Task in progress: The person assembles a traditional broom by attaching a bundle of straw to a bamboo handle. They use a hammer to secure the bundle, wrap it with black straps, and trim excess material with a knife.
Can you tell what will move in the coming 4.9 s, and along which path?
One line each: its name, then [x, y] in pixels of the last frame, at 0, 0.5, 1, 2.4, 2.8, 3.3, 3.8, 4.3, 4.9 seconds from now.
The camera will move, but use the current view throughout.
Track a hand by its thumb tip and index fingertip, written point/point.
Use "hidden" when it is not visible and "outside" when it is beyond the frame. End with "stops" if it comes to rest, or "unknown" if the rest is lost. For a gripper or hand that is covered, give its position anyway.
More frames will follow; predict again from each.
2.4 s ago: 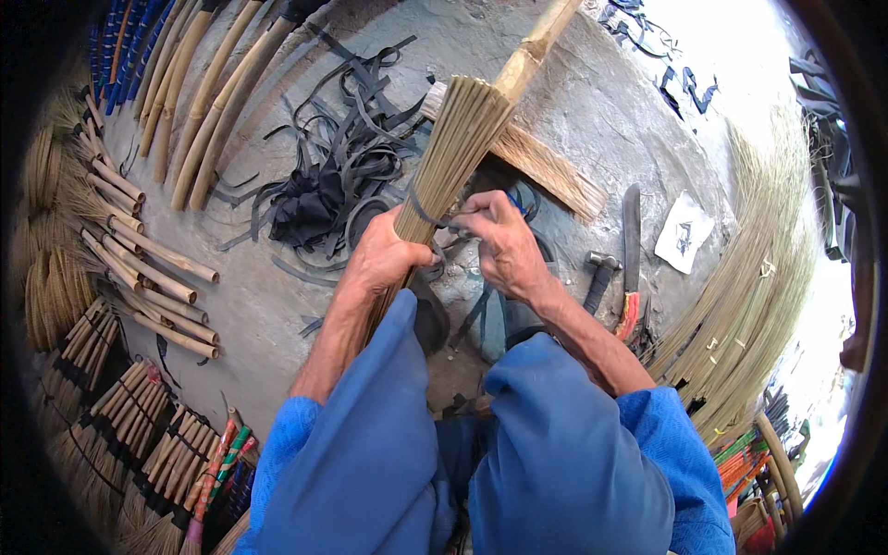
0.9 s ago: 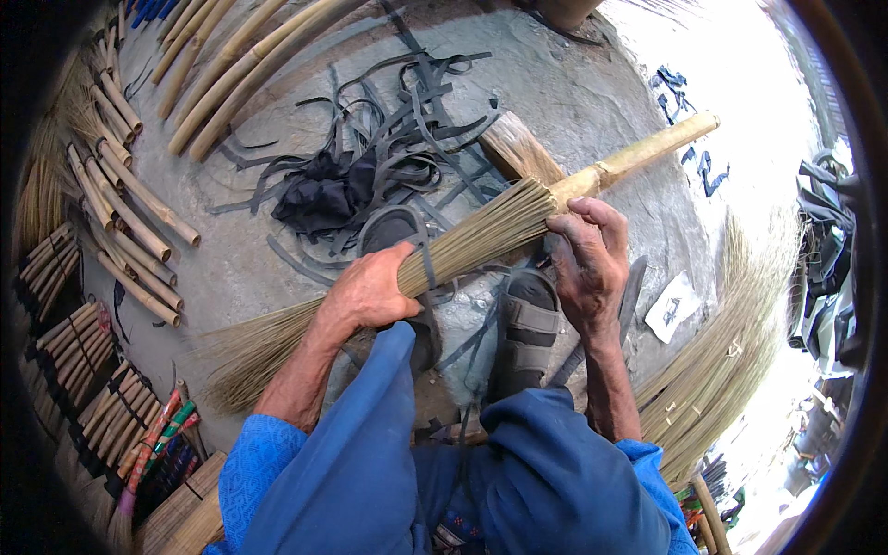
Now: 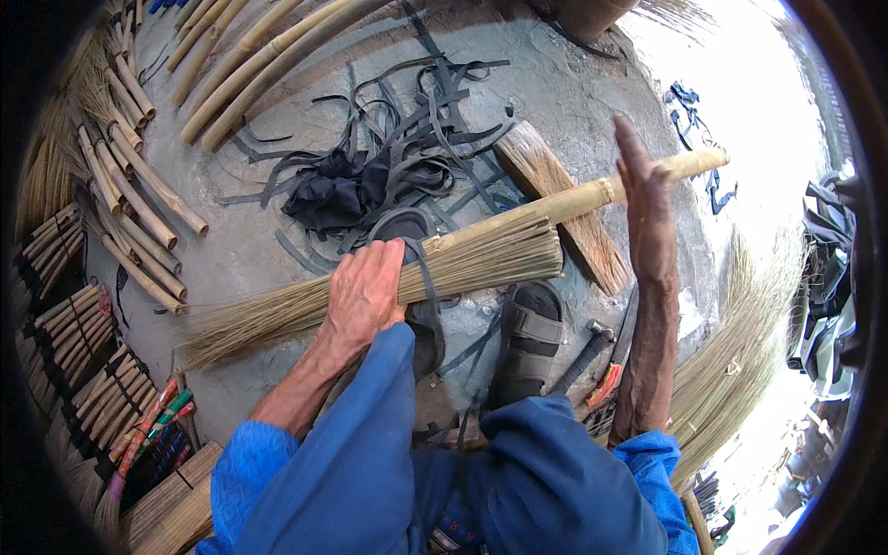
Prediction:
straw broom with bamboo handle: [479, 254] [452, 265] [441, 264] [443, 264] [449, 263] [444, 267] [443, 266] [449, 261] [440, 267]
left hand: [393, 291]/[400, 251] [395, 290]/[403, 248] [419, 305]/[403, 245] [402, 285]/[403, 266] [394, 275]/[385, 264] [390, 265]/[384, 274] [390, 258]/[384, 271] [390, 257]/[373, 257] [405, 324]/[385, 288]
right hand: [655, 177]/[610, 121] [488, 293]/[488, 204] [476, 285]/[465, 232] [446, 231]/[450, 216] [448, 232]/[461, 231] [449, 240]/[454, 230] [449, 246]/[453, 228] [467, 278]/[426, 249] [455, 288]/[435, 251]

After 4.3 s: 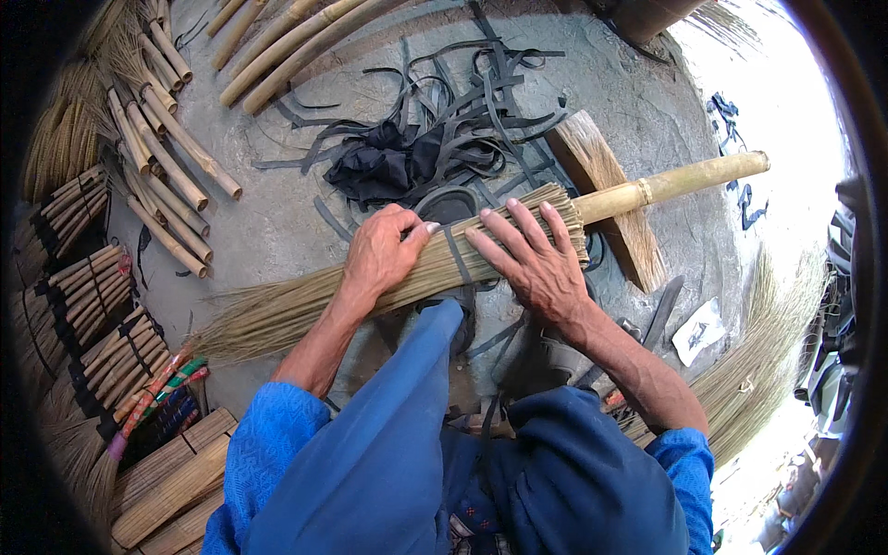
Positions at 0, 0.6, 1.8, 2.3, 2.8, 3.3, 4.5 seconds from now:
straw broom with bamboo handle: [493, 243] [484, 248] [479, 230] [473, 218] [472, 210] [476, 229] [517, 227]
left hand: [433, 233]/[414, 233] [443, 302]/[425, 265] [430, 270]/[414, 228] [423, 264]/[407, 214] [417, 249]/[390, 203] [415, 282]/[394, 251] [516, 256]/[505, 200]
right hand: [510, 262]/[473, 228] [497, 270]/[482, 231] [493, 234]/[475, 198] [487, 228]/[469, 190] [481, 233]/[468, 170] [501, 253]/[484, 203] [556, 217]/[543, 171]

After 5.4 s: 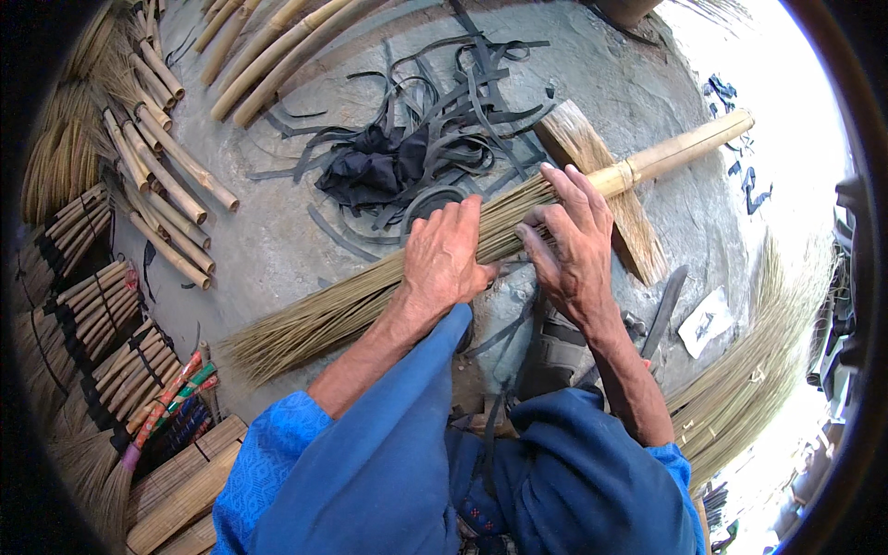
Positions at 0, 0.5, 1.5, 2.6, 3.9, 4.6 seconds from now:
straw broom with bamboo handle: [499, 222] [497, 225] [504, 227] [500, 228] [480, 239] [491, 237]
left hand: [490, 266]/[474, 199] [491, 269]/[476, 202] [516, 253]/[518, 177] [511, 248]/[509, 181] [414, 299]/[385, 253] [508, 249]/[503, 185]
right hand: [528, 234]/[533, 212] [525, 231]/[520, 220] [566, 189]/[570, 159] [579, 190]/[567, 174] [540, 213]/[528, 190] [539, 214]/[523, 186]

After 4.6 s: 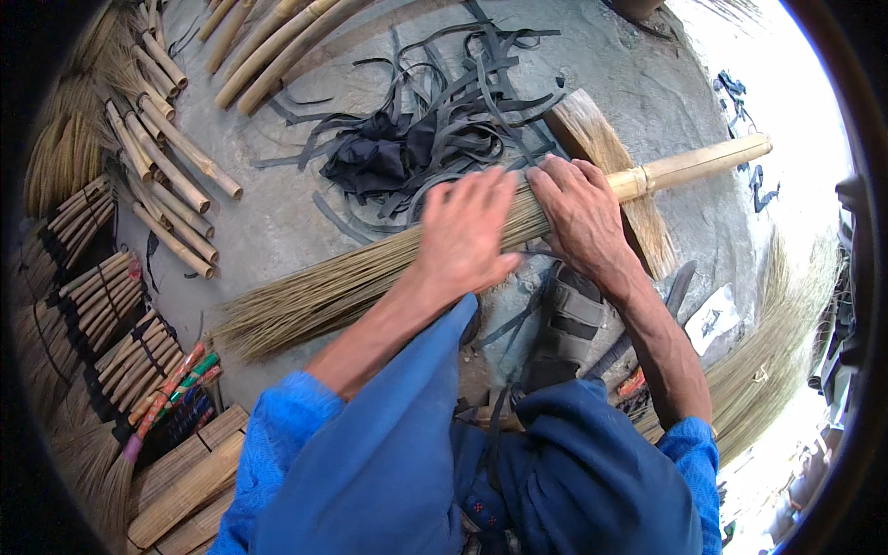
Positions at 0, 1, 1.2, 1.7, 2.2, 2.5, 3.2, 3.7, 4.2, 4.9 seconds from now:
left hand: [516, 240]/[513, 174] [519, 251]/[510, 199] [511, 241]/[495, 199] [514, 245]/[501, 221] [516, 246]/[503, 219] [523, 250]/[514, 240] [416, 283]/[403, 229] [506, 220]/[500, 186] [522, 231]/[507, 195] [519, 238]/[506, 191]
right hand: [549, 204]/[532, 176] [548, 206]/[531, 171] [546, 212]/[526, 166] [543, 221]/[510, 173] [543, 210]/[519, 162] [542, 207]/[512, 161] [527, 189]/[523, 180] [535, 196]/[529, 181] [560, 243]/[556, 227] [538, 206]/[506, 199]

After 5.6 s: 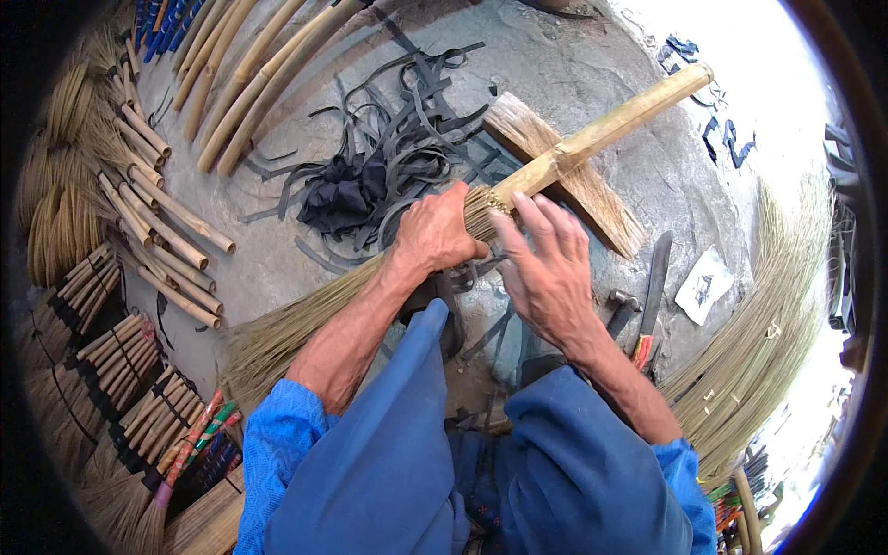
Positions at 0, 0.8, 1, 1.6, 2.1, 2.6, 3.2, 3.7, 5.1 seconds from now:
machete with red handle: [652, 298] [652, 298] [652, 298] [651, 296] [515, 229] [509, 222] [566, 216] [555, 208] [510, 228]
left hand: [478, 246]/[457, 207] [457, 231]/[449, 207] [467, 236]/[452, 202] [467, 233]/[449, 199] [462, 233]/[451, 204] [467, 241]/[450, 200] [481, 259]/[482, 240] [479, 248]/[470, 189] [473, 247]/[460, 215]
right hand: [506, 263]/[500, 216] [497, 222]/[480, 184] [601, 287]/[620, 247] [633, 346]/[646, 340] [559, 307]/[565, 293] [555, 295]/[562, 284] [581, 304]/[583, 290] [585, 284]/[588, 265] [575, 297]/[578, 275]

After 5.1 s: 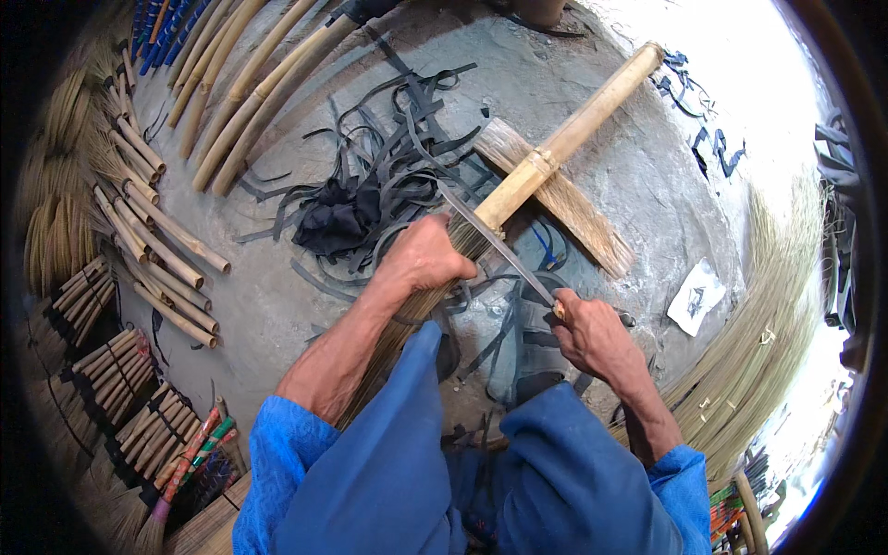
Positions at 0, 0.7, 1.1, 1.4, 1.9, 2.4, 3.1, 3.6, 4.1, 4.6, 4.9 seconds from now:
machete with red handle: [502, 250] [510, 160] [399, 220] [393, 249] [398, 277] [436, 225] [397, 287] [443, 188] [629, 106] [502, 228] [557, 208]
left hand: [466, 270]/[453, 237] [479, 269]/[448, 232] [483, 259]/[455, 225] [485, 263]/[456, 229] [487, 257]/[453, 238] [480, 271]/[453, 219] [491, 263]/[455, 218] [480, 275]/[455, 236] [486, 266]/[460, 229] [484, 258]/[458, 228] [475, 264]/[459, 235]
right hand: [568, 316]/[571, 294] [510, 274]/[513, 257] [495, 262]/[483, 227] [504, 258]/[501, 239] [507, 259]/[504, 244] [530, 242]/[530, 220] [502, 262]/[484, 240] [538, 220]/[532, 192] [587, 297]/[614, 256] [564, 316]/[569, 285] [585, 297]/[592, 267]

